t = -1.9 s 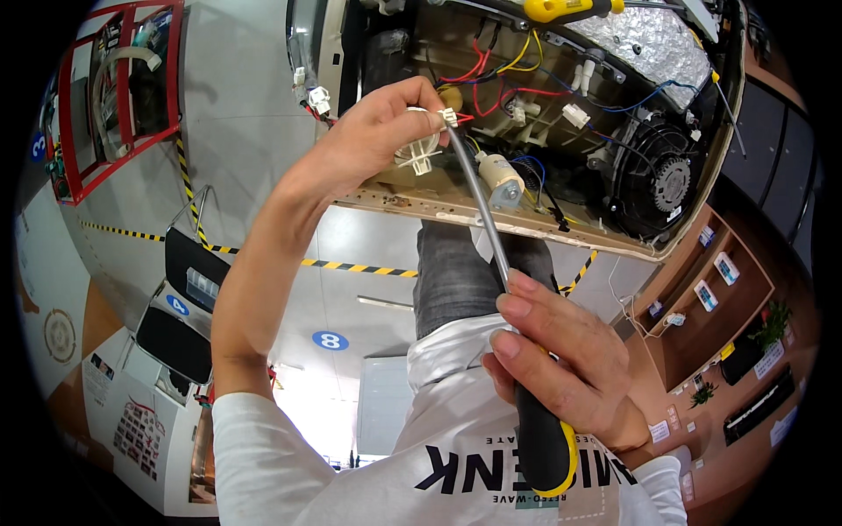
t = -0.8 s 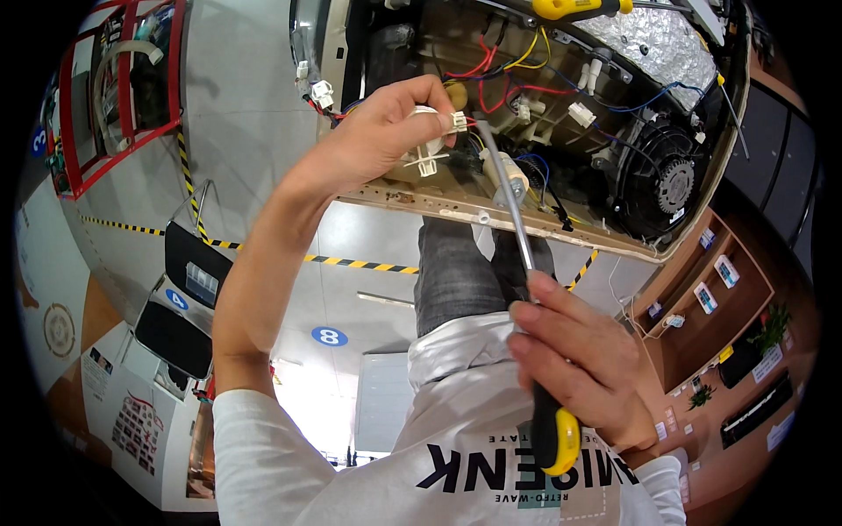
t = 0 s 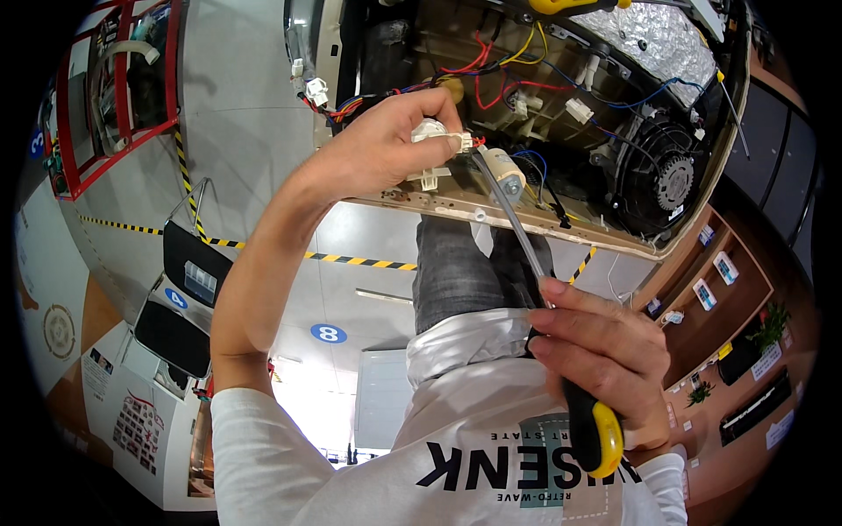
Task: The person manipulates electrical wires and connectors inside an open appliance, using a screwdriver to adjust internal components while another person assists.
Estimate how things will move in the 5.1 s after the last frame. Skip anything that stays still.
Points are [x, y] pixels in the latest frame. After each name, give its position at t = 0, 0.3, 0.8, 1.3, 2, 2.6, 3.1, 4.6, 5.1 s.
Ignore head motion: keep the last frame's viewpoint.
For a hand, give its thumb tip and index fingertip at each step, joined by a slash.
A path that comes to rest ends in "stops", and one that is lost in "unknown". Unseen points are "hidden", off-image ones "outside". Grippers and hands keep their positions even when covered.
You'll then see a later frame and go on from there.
yellow and black screwdriver: [563, 331] [585, 330] [614, 329] [660, 320] [505, 141] [499, 143] [469, 172] [552, 163] [492, 231]
round white plastic pressure switch: [430, 147] [431, 150] [432, 150] [431, 152] [427, 161] [421, 159] [425, 140] [361, 126] [399, 156]
small white connector with red wires: [464, 141] [467, 148] [467, 150] [466, 149] [463, 157] [455, 148] [454, 141] [494, 159] hidden
left hand: [453, 148]/[448, 145] [455, 158]/[449, 151] [453, 156]/[448, 150] [454, 158]/[449, 151] [458, 160]/[473, 146] [450, 158]/[466, 137] [456, 148]/[454, 148] [377, 91]/[382, 109] [423, 178]/[418, 129]
right hand: [542, 361]/[538, 342] [563, 364]/[559, 337] [575, 325]/[580, 315] [624, 314]/[633, 314] [465, 176]/[469, 158] [468, 171]/[474, 140] [485, 174]/[466, 134] [530, 180]/[526, 161] [479, 242]/[495, 214]

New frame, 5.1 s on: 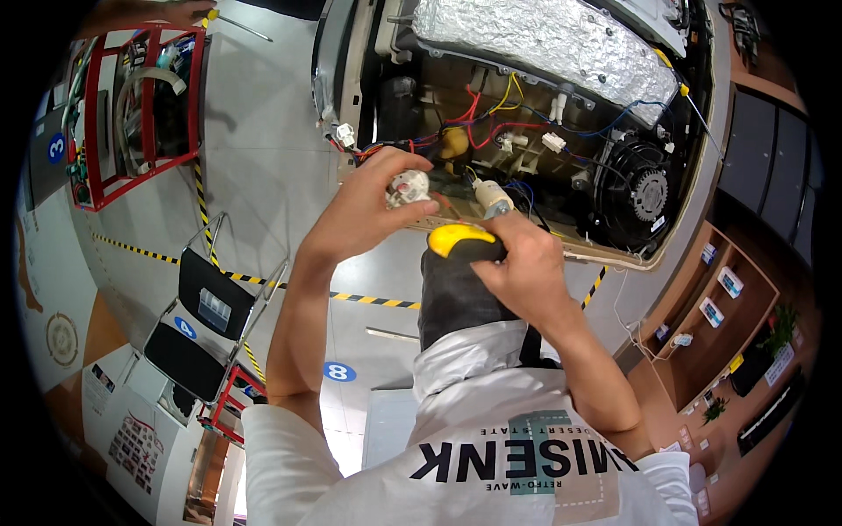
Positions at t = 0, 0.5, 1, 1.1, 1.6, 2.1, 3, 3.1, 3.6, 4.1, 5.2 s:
yellow and black screwdriver: [487, 247] [549, 199] [523, 177] [518, 175] [588, 179] [622, 205] [589, 234] [593, 233] [617, 237] [623, 261] [631, 287]
round white plastic pressure switch: [409, 189] [422, 175] [439, 150] [454, 153] [555, 166] [595, 189] [567, 217] [571, 216] [583, 219] stops
multicoloured wiring harness with white plugs: [382, 147] [382, 147] [382, 147] [382, 147] [382, 147] [412, 142] [394, 142] [394, 142] [405, 135] [385, 149] [357, 154]
left hand: [429, 206]/[424, 167] [434, 184]/[440, 162] [432, 115]/[446, 141] [450, 119]/[463, 148] [465, 125]/[460, 131] [423, 171]/[409, 156] [430, 176]/[431, 155] [444, 184]/[448, 155] [420, 164]/[412, 160] [397, 178]/[391, 174] [421, 148]/[411, 157]
right hand: [476, 258]/[489, 233] [518, 209]/[522, 194] [492, 192]/[488, 180] [489, 189]/[487, 177] [553, 174]/[560, 158] [597, 196]/[602, 187] [571, 231]/[585, 216] [574, 229]/[588, 216] [599, 231]/[606, 229] [609, 250]/[614, 247] [611, 283]/[619, 276]

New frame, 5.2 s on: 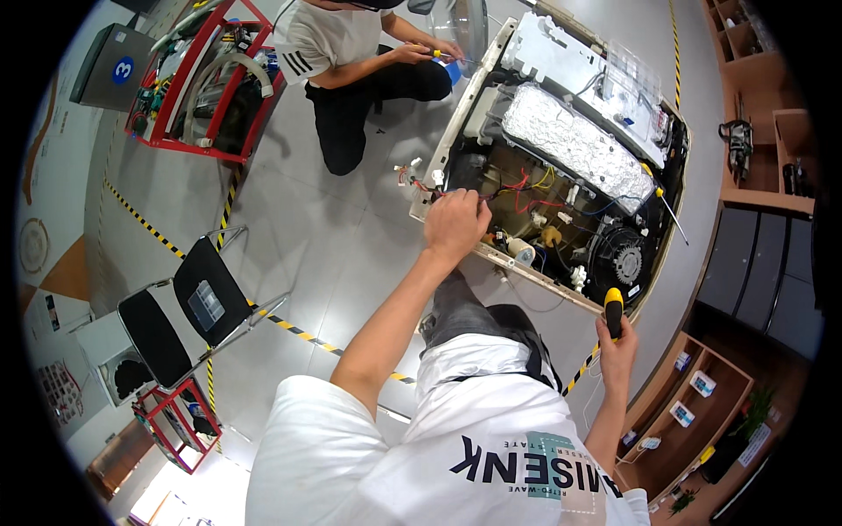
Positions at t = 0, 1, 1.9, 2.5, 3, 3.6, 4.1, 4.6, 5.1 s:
yellow and black screwdriver: [614, 326] [553, 393] [496, 365] [481, 362] [472, 362] [509, 382] [567, 357] [569, 353] [575, 348]
multicoloured wiring harness with white plugs: [441, 192] [432, 191] [439, 198] [407, 203] [405, 198] [446, 196] [483, 185] stops
left hand: [484, 202]/[474, 207] [498, 198]/[489, 200] [427, 198]/[431, 184] [386, 178]/[398, 198] [391, 170]/[388, 190] [452, 159]/[445, 146] [515, 180]/[509, 180] [497, 159]/[504, 178] [500, 163]/[504, 175]
right hand: [600, 322]/[605, 320] [536, 388]/[545, 388] [476, 359]/[489, 371] [463, 356]/[475, 368] [455, 356]/[472, 368] [496, 376]/[505, 384] [557, 351]/[563, 352] [558, 346]/[564, 346] [566, 340]/[570, 343]

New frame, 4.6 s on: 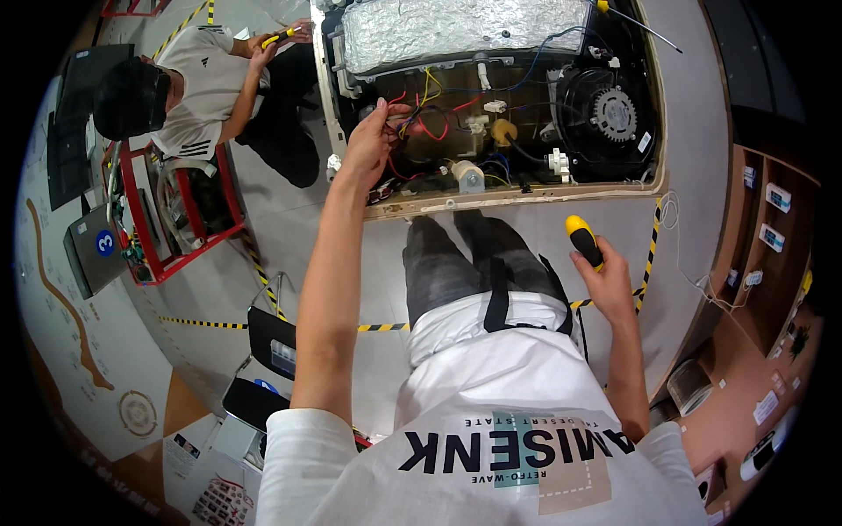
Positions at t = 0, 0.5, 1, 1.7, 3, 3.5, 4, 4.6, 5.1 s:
yellow and black screwdriver: [593, 256] [597, 249] [589, 178] [586, 174] [605, 174] [612, 172] stops
small white connector with red wires: hidden hidden hidden hidden hidden hidden [335, 145] [354, 160] [343, 164]
multicoloured wiring harness with white plugs: [399, 129] [398, 129] [395, 133] [400, 148] [392, 153] [368, 164] [370, 154] [378, 151] [377, 152]
left hand: [385, 100]/[410, 109] [390, 102]/[407, 107] [388, 129]/[401, 125] [404, 154]/[407, 146] [441, 178]/[446, 163] [436, 153]/[431, 150] [323, 143]/[340, 136] [350, 159]/[363, 148] [337, 165]/[348, 152]
right hand: [575, 255]/[585, 249] [580, 246]/[590, 244] [570, 174]/[589, 183] [568, 171]/[587, 176] [586, 168]/[592, 170] [589, 163]/[593, 169] stops

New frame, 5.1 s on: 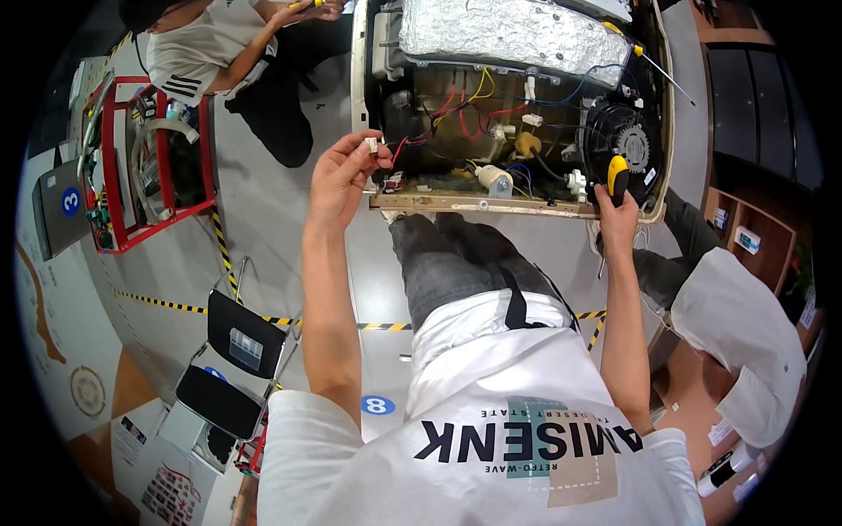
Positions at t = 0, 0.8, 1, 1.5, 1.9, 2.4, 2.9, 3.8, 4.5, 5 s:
yellow and black screwdriver: [616, 193] [618, 191] [618, 195] [622, 196] [612, 185] [572, 179] [567, 168] [554, 196] [542, 199] [536, 194]
round white plastic pressure switch: [578, 184] [578, 184] [578, 184] [578, 184] [578, 184] [566, 191] [550, 182] [529, 209] [503, 188] [501, 184]
small white connector with red wires: [371, 145] [347, 141] [352, 140] [360, 131] [402, 151] [401, 150] [413, 146] hidden [483, 188] [482, 180]
multicoloured wiring harness with white plugs: [410, 139] [394, 144] [402, 142] [410, 139] [413, 136] [418, 139] [421, 127] [399, 144] stops
left hand: [365, 144]/[377, 132] [344, 145]/[350, 122] [351, 142]/[357, 122] [359, 133]/[369, 115] [407, 150]/[413, 140] [408, 154]/[413, 145] [417, 151]/[418, 137] [449, 220]/[445, 207] [481, 195]/[479, 190] [480, 182]/[481, 193]
right hand: [600, 184]/[601, 191] [600, 186]/[602, 191] [599, 187]/[602, 190] [606, 185]/[606, 192] [594, 183]/[598, 189] [568, 192]/[583, 191] [548, 175]/[564, 170] [534, 187]/[537, 200] [511, 210]/[514, 182] [503, 210]/[511, 165]

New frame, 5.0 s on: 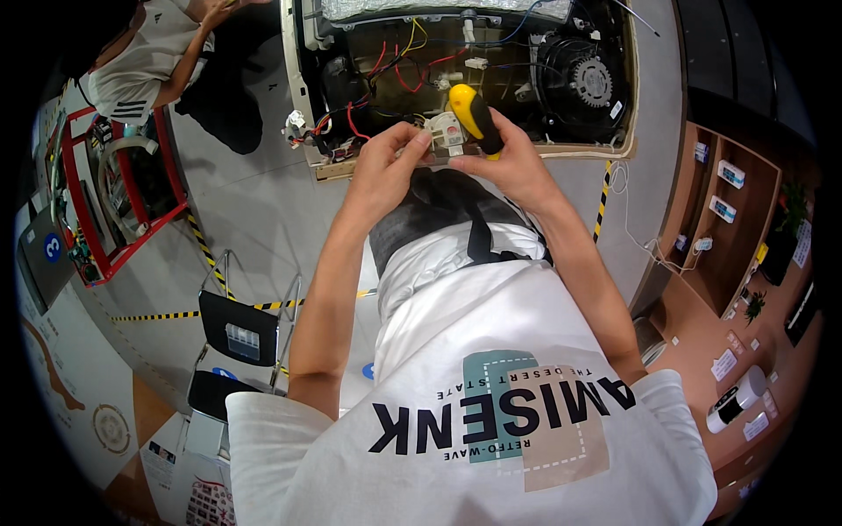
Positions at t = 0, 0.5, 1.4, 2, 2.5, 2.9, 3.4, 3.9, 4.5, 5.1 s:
yellow and black screwdriver: [487, 139] [525, 118] [554, 139] [562, 130] [556, 133] [556, 136] [547, 157] [547, 170] [573, 171] [571, 180]
round white plastic pressure switch: [446, 134] [499, 83] [534, 132] [539, 123] [540, 123] [537, 127] [532, 135] [527, 144] [541, 100] [541, 100]
small white connector with red wires: [426, 133] [381, 148] [310, 158] [304, 158] stops
left hand: [426, 136]/[430, 146] [394, 141]/[406, 123] [317, 151]/[320, 145] [355, 121]/[352, 114] [363, 124]/[360, 121] [363, 121]/[358, 121] [389, 125]/[384, 122] [530, 167]/[516, 141] [519, 160]/[514, 140] [436, 124]/[435, 120]
right hand: [452, 160]/[457, 113] [502, 107]/[505, 93] [528, 147]/[539, 118] [542, 136]/[556, 116] [534, 135]/[557, 121] [538, 134]/[556, 121] [523, 152]/[544, 134] [524, 166]/[544, 149] [544, 161]/[550, 154] [550, 175]/[556, 170]

